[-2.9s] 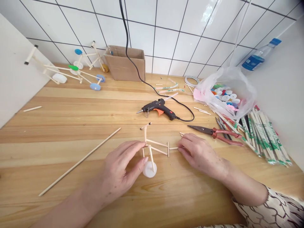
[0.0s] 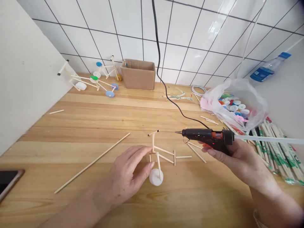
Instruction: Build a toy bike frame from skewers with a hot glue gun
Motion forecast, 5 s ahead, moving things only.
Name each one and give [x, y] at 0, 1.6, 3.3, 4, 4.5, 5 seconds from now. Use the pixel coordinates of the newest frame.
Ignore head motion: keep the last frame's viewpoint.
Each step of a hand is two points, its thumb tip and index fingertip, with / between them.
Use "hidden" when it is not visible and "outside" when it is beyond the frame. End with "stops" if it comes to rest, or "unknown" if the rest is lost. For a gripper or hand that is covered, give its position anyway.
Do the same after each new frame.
black hot glue gun: [211, 137] hidden hidden [207, 154] [207, 154] [206, 145]

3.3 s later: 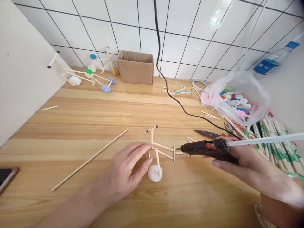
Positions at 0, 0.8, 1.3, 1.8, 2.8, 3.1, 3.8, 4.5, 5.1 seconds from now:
black hot glue gun: hidden [208, 150] [208, 150] [207, 140] [207, 141] [208, 150] [206, 149] [206, 150] [208, 156]

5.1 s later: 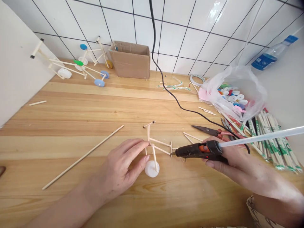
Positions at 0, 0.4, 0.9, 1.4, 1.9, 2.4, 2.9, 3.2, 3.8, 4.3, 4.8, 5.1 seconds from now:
black hot glue gun: [204, 151] [203, 151] [204, 151] [203, 151] [204, 151] [204, 151] [205, 151] [204, 151] [204, 150] [203, 149] [207, 132] [210, 105]
right hand: [207, 161]/[198, 151] [207, 164]/[200, 151] [208, 163]/[200, 152] [208, 164]/[201, 155] [208, 163]/[202, 156] [208, 164]/[200, 153] [208, 163]/[202, 156] [209, 163]/[201, 155] [208, 162]/[201, 153] [207, 161]/[200, 152] [207, 145]/[202, 141] [206, 119]/[210, 119]

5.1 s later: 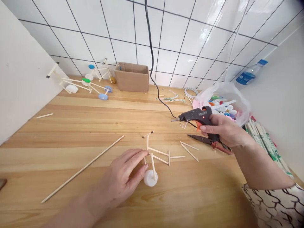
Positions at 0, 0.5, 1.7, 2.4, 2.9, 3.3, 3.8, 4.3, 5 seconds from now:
black hot glue gun: [199, 117] [180, 98] [168, 114] stops
right hand: [198, 128]/[202, 129] [178, 100]/[183, 106] [176, 158]/[174, 161] [173, 160]/[171, 164] [175, 153]/[170, 152] [174, 156]/[169, 152] stops

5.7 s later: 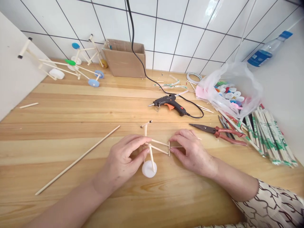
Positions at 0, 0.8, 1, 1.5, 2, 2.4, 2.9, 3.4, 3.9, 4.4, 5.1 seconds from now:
right hand: [173, 147]/[170, 144] [173, 147]/[169, 145] [173, 147]/[170, 145] [172, 151]/[169, 144] [173, 156]/[169, 144] stops

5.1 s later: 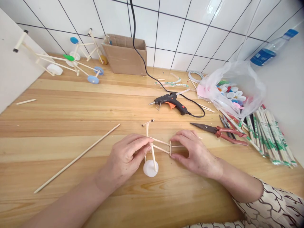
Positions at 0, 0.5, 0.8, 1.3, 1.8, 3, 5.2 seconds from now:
short wooden skewer piece: [179, 146] [179, 146] [179, 146] [179, 146] [180, 146] [181, 143] [186, 139]
left hand: [149, 145]/[155, 142] [148, 144]/[154, 143] [149, 145]/[156, 140] [141, 150]/[147, 135] [138, 142]/[138, 143] [139, 143]/[138, 144] unknown
right hand: [173, 153]/[170, 143] [172, 153]/[170, 144] [173, 153]/[170, 143] [179, 150]/[176, 139] [190, 146]/[187, 145] [191, 144]/[188, 148] [194, 143]/[195, 145]

